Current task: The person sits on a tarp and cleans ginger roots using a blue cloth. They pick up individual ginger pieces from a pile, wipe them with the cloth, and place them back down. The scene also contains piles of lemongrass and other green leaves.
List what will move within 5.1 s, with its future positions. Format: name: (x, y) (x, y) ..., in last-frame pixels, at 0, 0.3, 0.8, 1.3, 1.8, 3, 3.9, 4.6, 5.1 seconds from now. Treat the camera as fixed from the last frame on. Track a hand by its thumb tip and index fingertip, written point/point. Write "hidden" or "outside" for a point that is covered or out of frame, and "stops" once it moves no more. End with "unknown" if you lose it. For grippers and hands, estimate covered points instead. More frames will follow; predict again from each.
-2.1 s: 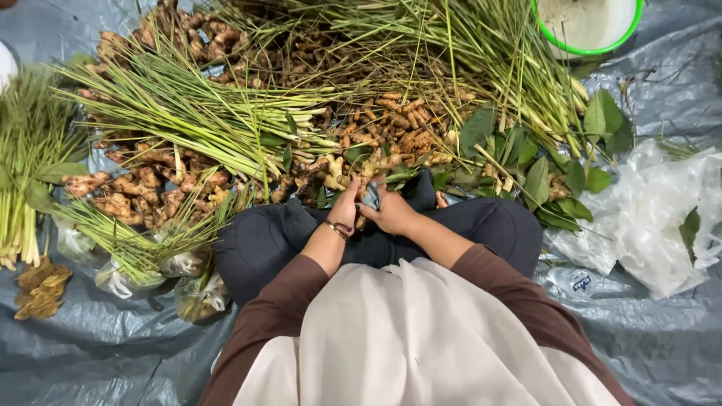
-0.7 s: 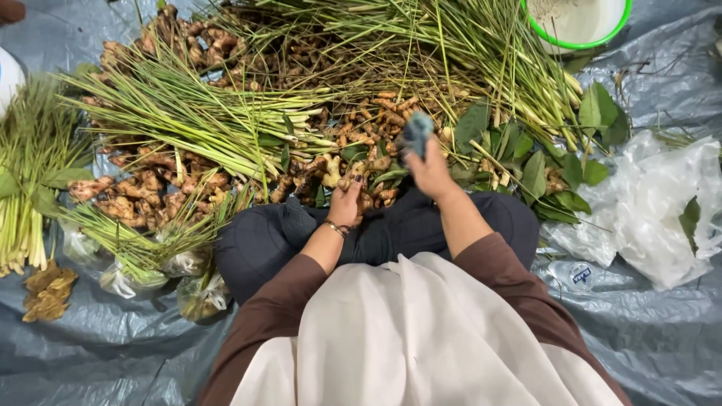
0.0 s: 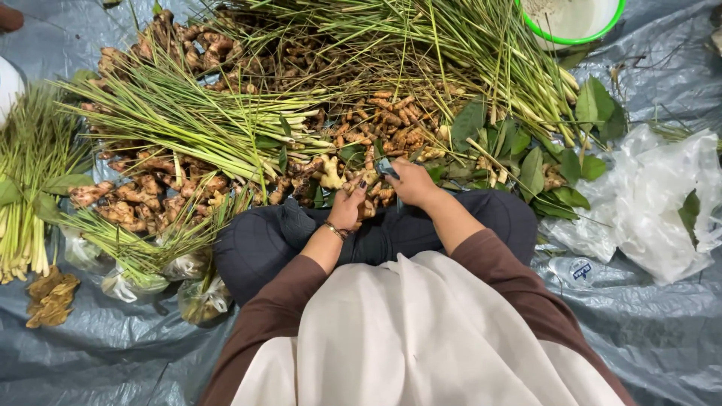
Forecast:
blue cloth: (386, 167) (429, 139) (396, 156) (367, 183) (377, 175) (419, 155) (376, 200) (374, 181) (417, 147)
left hand: (362, 181)/(368, 184) (342, 171)/(356, 179) (344, 171)/(364, 188) (360, 174)/(368, 174) (347, 177)/(358, 176) (356, 176)/(358, 186) (366, 182)/(364, 187) (360, 183)/(362, 187) (355, 180)/(360, 185)
right hand: (386, 176)/(391, 170) (435, 127)/(426, 130) (406, 149)/(400, 158) (368, 201)/(373, 182) (379, 187)/(379, 171) (425, 146)/(430, 145) (392, 194)/(366, 171) (384, 197)/(390, 179) (424, 146)/(421, 156)

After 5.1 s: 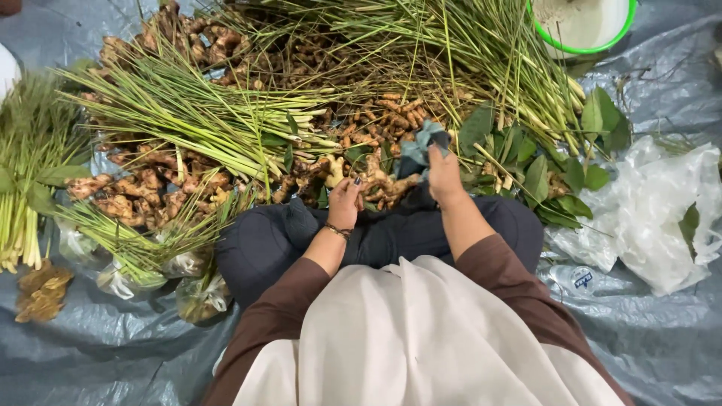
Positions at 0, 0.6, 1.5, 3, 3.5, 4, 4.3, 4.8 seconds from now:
blue cloth: (421, 149) (400, 173) (380, 194) (411, 165) (389, 165) (438, 135) (379, 172) (365, 184)
large branched ginger root: (381, 180) (367, 164) (370, 199) (380, 182) (374, 182) (370, 189) (365, 204) (357, 186)
left hand: (358, 179)/(363, 184) (355, 173)/(347, 163) (382, 203)/(386, 199) (380, 201)/(374, 179) (364, 187)/(371, 192) (354, 169)/(376, 178) (356, 173)/(365, 176) (356, 171)/(367, 168)
right hand: (428, 148)/(424, 158) (396, 182)/(400, 167) (393, 193)/(380, 177) (427, 147)/(419, 156) (394, 165)/(402, 170) (434, 149)/(440, 129) (373, 198)/(362, 179) (361, 216)/(348, 202)

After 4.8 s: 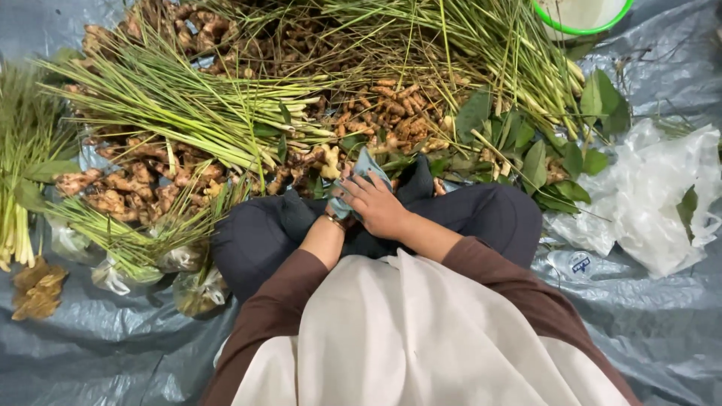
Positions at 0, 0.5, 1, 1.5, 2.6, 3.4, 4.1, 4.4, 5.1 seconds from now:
blue cloth: (361, 178) (357, 232) (374, 173) (385, 172) (393, 182) (392, 160) (380, 162) (399, 148) (396, 161)
large branched ginger root: (354, 180) (346, 162) (366, 180) (361, 169) (350, 172) (378, 223) (366, 203) (357, 193) (355, 174)
left hand: (352, 165)/(363, 161) (328, 156)/(348, 164) (360, 167)/(373, 168) (366, 180)/(373, 188) (359, 176)/(361, 175) (381, 194)/(374, 209) (367, 177)/(379, 204) (355, 170)/(372, 194) (334, 161)/(354, 181)
right hand: (358, 210)/(344, 197) (369, 235)/(355, 224) (367, 191)/(374, 168) (385, 187)/(387, 167) (391, 164)/(390, 163) (394, 155)/(388, 171) (385, 163)/(379, 171) (423, 137)/(406, 129) (406, 167)/(399, 159)

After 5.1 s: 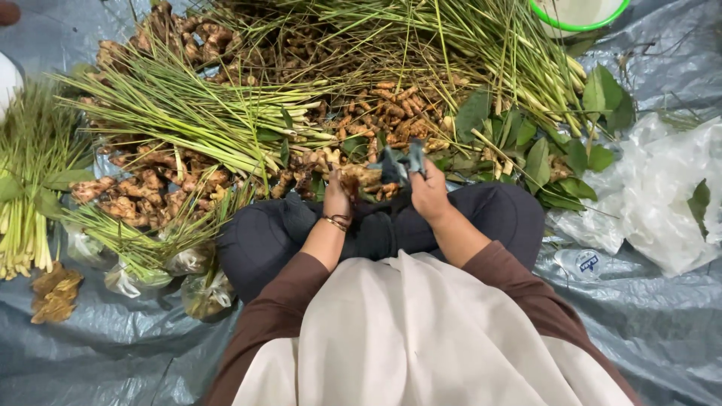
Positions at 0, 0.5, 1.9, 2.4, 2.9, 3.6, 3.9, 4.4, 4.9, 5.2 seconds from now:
blue cloth: (398, 165) (380, 185) (392, 166) (365, 191) (387, 163) (426, 158) (474, 140) (369, 204) (422, 220) (435, 236)
large branched ginger root: (359, 179) (355, 174) (359, 167) (372, 202) (371, 184) (379, 177) (351, 169) (345, 173) (299, 188) (256, 222)
left hand: (338, 167)/(357, 186) (350, 170)/(359, 187) (365, 178)/(364, 178) (382, 207)/(377, 195) (372, 194)/(374, 192) (373, 188)/(378, 198) (344, 185)/(361, 205) (341, 186)/(356, 205) (297, 212)/(321, 222) (261, 241)/(288, 249)
right hand: (408, 170)/(402, 163) (388, 186)/(391, 175) (394, 178)/(393, 165) (370, 193)/(377, 184) (391, 168)/(396, 157) (440, 136)/(430, 147) (488, 125)/(472, 133) (387, 206)/(364, 181) (428, 217)/(423, 201) (439, 235)/(437, 219)

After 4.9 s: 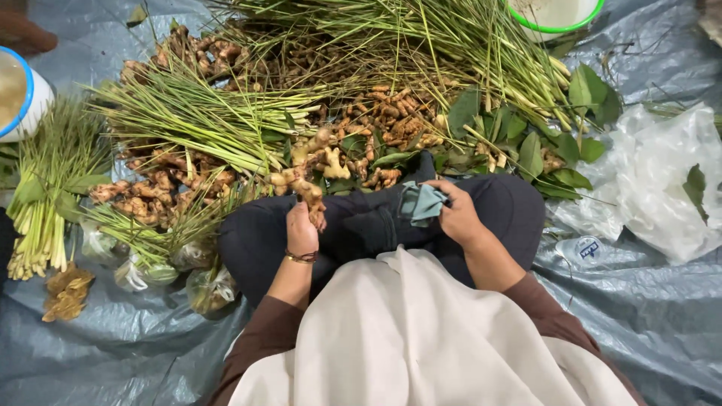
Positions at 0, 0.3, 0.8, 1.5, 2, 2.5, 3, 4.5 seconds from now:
blue cloth: (421, 203) (434, 217) (443, 226) (464, 220) (411, 192) (405, 134) (383, 164) (364, 165)
large branched ginger root: (303, 177) (263, 208) (269, 210) (343, 162) (344, 174) (378, 171) (369, 149) (336, 158)
left hand: (301, 200)/(325, 211) (267, 226)/(293, 236) (273, 231)/(300, 239) (342, 188)/(362, 205) (344, 194)/(358, 210) (380, 187)/(386, 208) (368, 166)/(377, 178) (354, 176)/(360, 177)
right hand: (427, 200)/(421, 184) (437, 215)/(434, 200) (442, 226)/(440, 211) (473, 219)/(472, 204) (412, 192)/(407, 173) (415, 123)/(407, 128) (374, 158)/(365, 163) (359, 190)/(355, 181)

